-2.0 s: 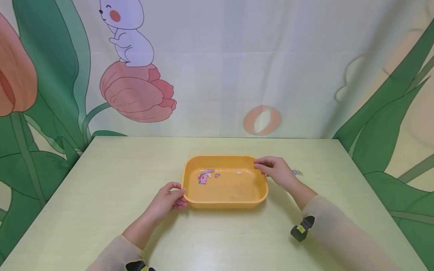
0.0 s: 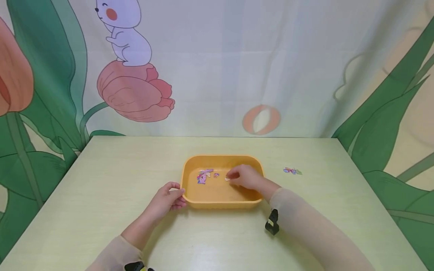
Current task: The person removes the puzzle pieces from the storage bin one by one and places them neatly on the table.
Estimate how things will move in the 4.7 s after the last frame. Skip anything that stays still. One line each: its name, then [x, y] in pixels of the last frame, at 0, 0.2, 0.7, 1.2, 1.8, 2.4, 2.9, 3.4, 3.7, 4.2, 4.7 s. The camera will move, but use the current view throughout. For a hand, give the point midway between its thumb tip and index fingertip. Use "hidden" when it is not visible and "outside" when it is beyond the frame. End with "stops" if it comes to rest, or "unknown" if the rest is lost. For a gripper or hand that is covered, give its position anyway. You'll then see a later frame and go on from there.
small purple puzzle piece: [227, 179] [228, 181] [227, 181] [225, 185] [224, 187] [228, 182] [232, 176] [244, 171] [251, 172] [259, 172] [264, 172]
right hand: [227, 176] [227, 179] [226, 177] [225, 181] [223, 184] [225, 177] [230, 171] [242, 167] [249, 168] [255, 168] [260, 168]

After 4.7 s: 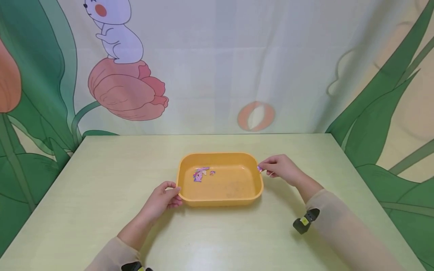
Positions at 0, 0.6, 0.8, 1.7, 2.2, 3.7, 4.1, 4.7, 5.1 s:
small purple puzzle piece: [260, 169] [271, 170] [273, 170] [285, 170] [296, 168] stops
right hand: [256, 164] [265, 165] [267, 165] [280, 164] [289, 163] [292, 162] [292, 162] [281, 157] [265, 155]

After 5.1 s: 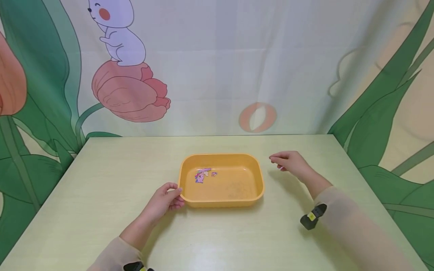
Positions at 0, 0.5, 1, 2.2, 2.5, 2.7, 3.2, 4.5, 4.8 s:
right hand: [266, 156] [246, 159] [230, 161] [216, 169] [215, 172] [216, 174] [216, 177] [218, 175] [223, 171]

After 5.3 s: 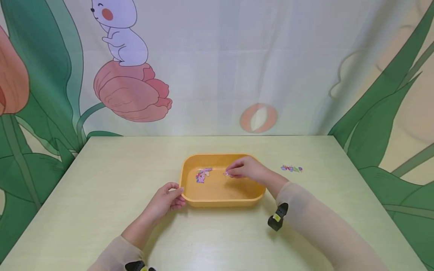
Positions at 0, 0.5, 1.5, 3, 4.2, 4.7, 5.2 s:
small pink puzzle piece: [227, 173] [232, 173] [245, 172] [260, 170] [281, 172] [288, 172] [292, 171]
right hand: [227, 169] [232, 168] [244, 169] [258, 167] [278, 167] [283, 167] [288, 167]

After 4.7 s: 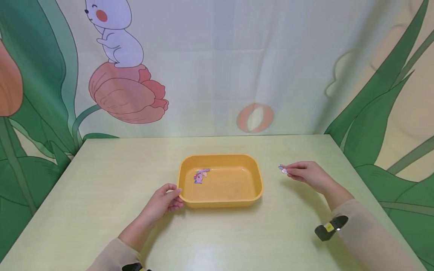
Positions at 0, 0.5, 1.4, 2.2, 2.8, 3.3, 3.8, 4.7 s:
small pink puzzle piece: [285, 171] [289, 170] [303, 166] stops
right hand: [281, 166] [286, 166] [298, 162] [298, 164] [298, 165] [298, 165] [292, 156] [252, 157]

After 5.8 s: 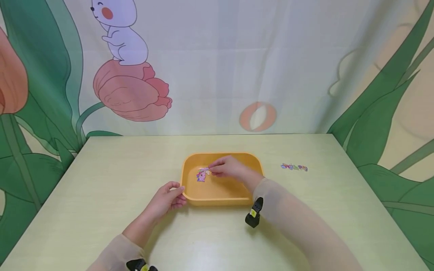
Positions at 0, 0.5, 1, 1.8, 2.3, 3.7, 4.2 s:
large pink and purple cartoon puzzle piece: [201, 176] [201, 176] [201, 176] [201, 187] [201, 186] [232, 175] [245, 171]
right hand: [211, 166] [206, 171] [206, 174] [205, 181] [206, 182] [234, 170] [246, 167]

